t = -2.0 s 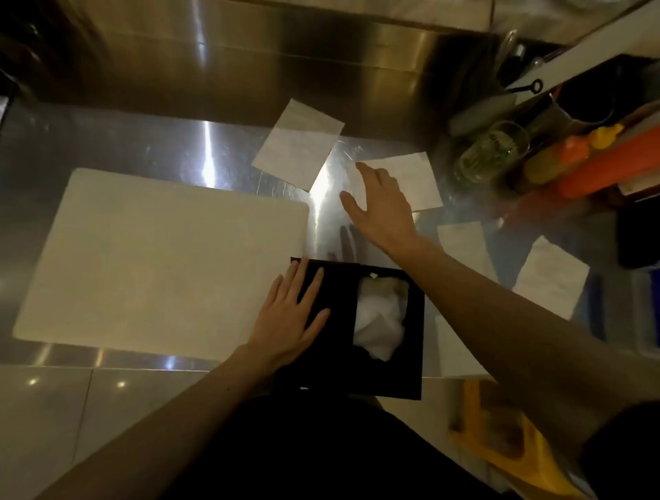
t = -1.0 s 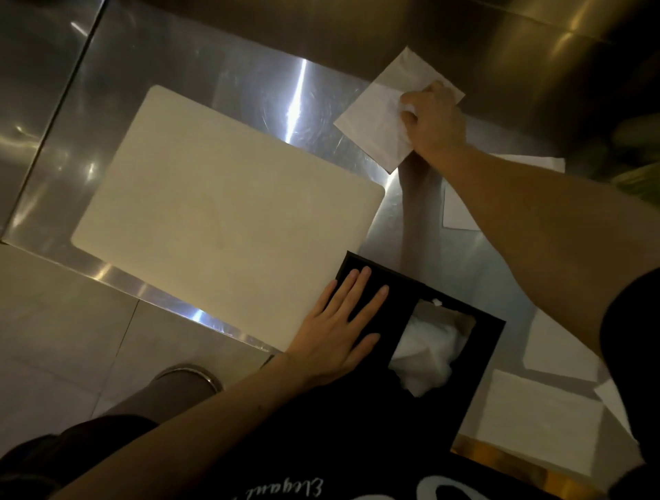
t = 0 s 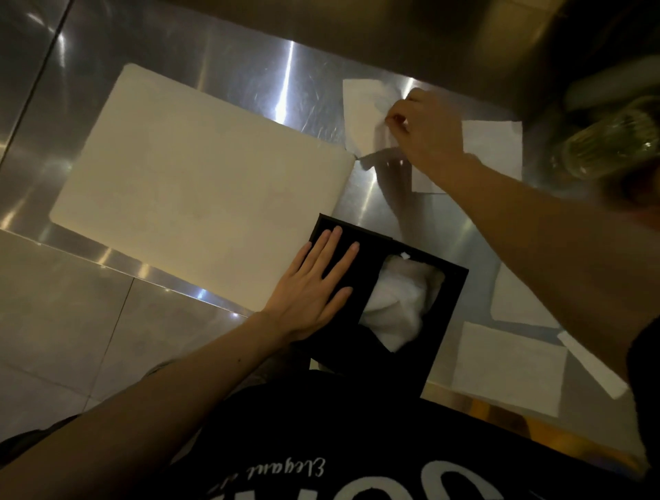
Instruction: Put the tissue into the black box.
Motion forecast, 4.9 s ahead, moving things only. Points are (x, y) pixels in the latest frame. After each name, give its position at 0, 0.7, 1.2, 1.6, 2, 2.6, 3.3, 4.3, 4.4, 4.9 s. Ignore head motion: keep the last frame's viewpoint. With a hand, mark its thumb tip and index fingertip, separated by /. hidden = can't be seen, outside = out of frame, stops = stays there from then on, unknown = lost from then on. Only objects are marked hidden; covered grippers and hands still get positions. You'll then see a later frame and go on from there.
white tissue: (376, 116) (418, 285) (398, 315) (399, 314) (401, 314) (399, 316) (401, 309) (390, 313) (389, 311) (398, 307)
right hand: (389, 116)/(395, 115) (429, 317)/(426, 315) (402, 320)/(415, 305) (413, 280)/(437, 268) (415, 279)/(426, 269) (416, 271)/(415, 276) (451, 281)/(434, 284) (405, 301)/(444, 278) (385, 296)/(413, 271) (371, 296)/(396, 265)

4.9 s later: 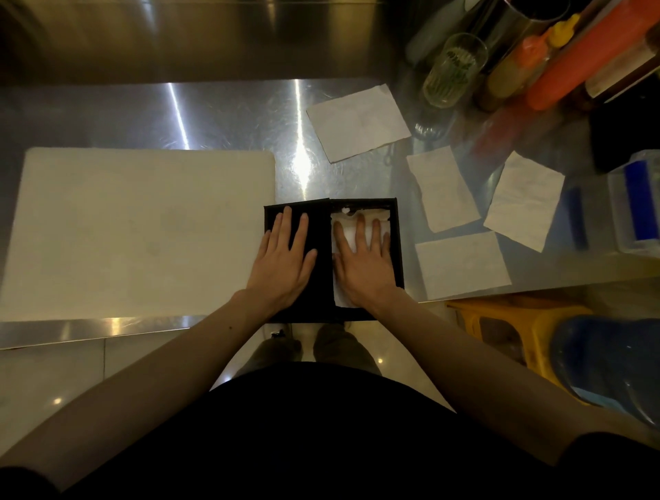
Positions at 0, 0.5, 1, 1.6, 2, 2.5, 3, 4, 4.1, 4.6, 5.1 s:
white tissue: (358, 123) (358, 123) (358, 123) (358, 123) (356, 122) (363, 132) (376, 194) (356, 254) (358, 256) (360, 256) (361, 263)
right hand: (333, 254)/(341, 222) (333, 255)/(340, 223) (387, 212)/(397, 190) (374, 132)/(370, 120) (361, 116)/(359, 109) (371, 116)/(369, 115) (402, 192)/(398, 188) (335, 258)/(343, 228) (330, 268)/(341, 233) (330, 267)/(337, 229) (393, 215)/(399, 192)

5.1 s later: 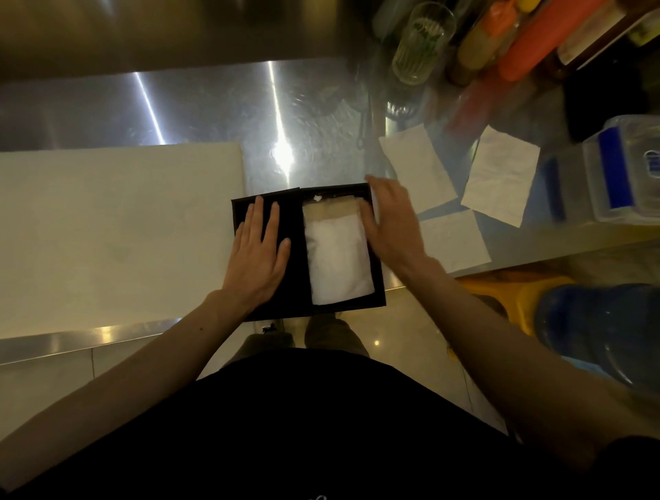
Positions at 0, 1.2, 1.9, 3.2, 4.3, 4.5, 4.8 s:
white tissue: (420, 167) (404, 178) (331, 247) (339, 253) (339, 253) (339, 253) hidden
white tissue: (454, 242) (454, 242) (454, 242) (454, 242) (416, 238) (386, 229) (340, 249)
right hand: (367, 200)/(371, 176) (414, 176)/(410, 177) (336, 240)/(344, 225) (437, 246)/(435, 231) (416, 219)/(414, 212) (401, 206)/(399, 200) (360, 227)/(363, 226)

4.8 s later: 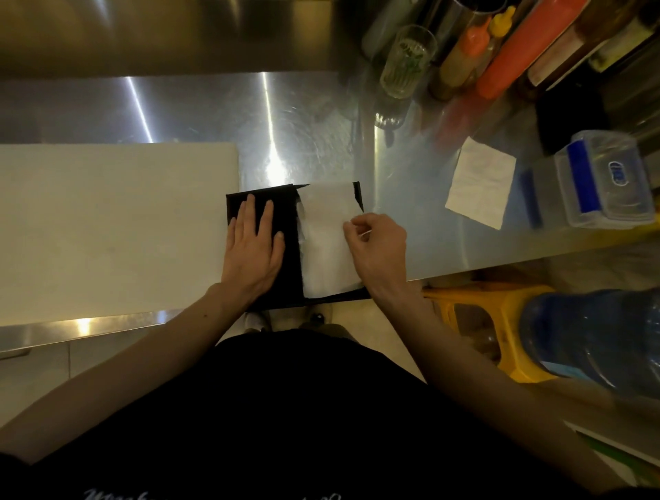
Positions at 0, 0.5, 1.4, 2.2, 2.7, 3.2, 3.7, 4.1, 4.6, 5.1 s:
white tissue: (481, 182) (481, 182) (481, 182) (481, 182) (481, 182) (481, 182) (483, 175) (445, 169) (346, 227) (330, 235)
right hand: (350, 218)/(352, 219) (322, 243)/(323, 222) (310, 247)/(323, 215) (318, 253)/(321, 222) (369, 206)/(383, 184) (480, 178)/(490, 185) (481, 182)/(482, 187) (439, 173)/(436, 178) (345, 228)/(347, 230) (320, 232)/(325, 214)

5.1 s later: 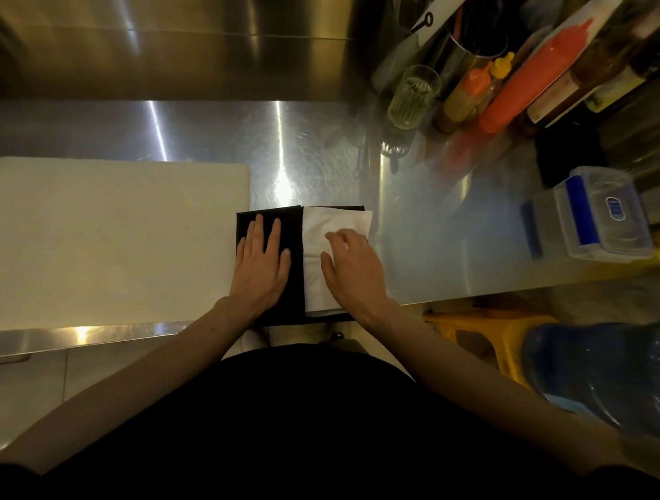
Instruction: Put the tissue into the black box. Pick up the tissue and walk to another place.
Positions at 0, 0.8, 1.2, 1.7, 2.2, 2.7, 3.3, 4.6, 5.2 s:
white tissue: (334, 257) (333, 262) (334, 270) stops
black box with hinged lid: (303, 266) (303, 266) (305, 267) (306, 264) (336, 263) (337, 264) (337, 266) (297, 267) (294, 272)
left hand: (284, 250)/(274, 223) (283, 257)/(263, 226) (277, 255)/(240, 219) (258, 228)/(272, 233) (323, 246)/(297, 241) (329, 271)/(313, 246) (326, 266)/(314, 245) (251, 287)/(273, 281) (243, 286)/(216, 252)
right hand: (324, 253)/(330, 235) (310, 271)/(318, 235) (358, 248)/(360, 241) (378, 235)/(358, 245) (389, 223)/(358, 244) (376, 231)/(359, 246) (371, 243)/(363, 229) (354, 251)/(354, 232) (343, 265)/(353, 243)

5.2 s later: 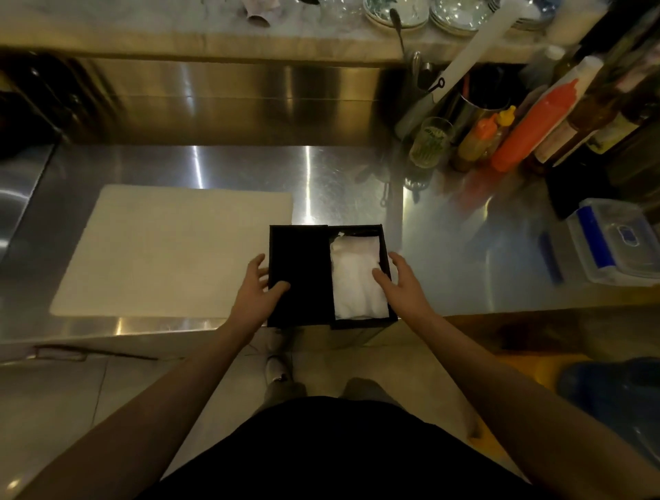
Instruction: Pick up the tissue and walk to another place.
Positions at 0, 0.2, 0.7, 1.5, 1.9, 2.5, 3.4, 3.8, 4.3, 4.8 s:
left hand: (289, 283)/(266, 256) (296, 289)/(266, 262) (246, 476)/(189, 450) unknown
right hand: (373, 269)/(381, 253) (358, 271)/(363, 242) (265, 418)/(236, 370) unknown

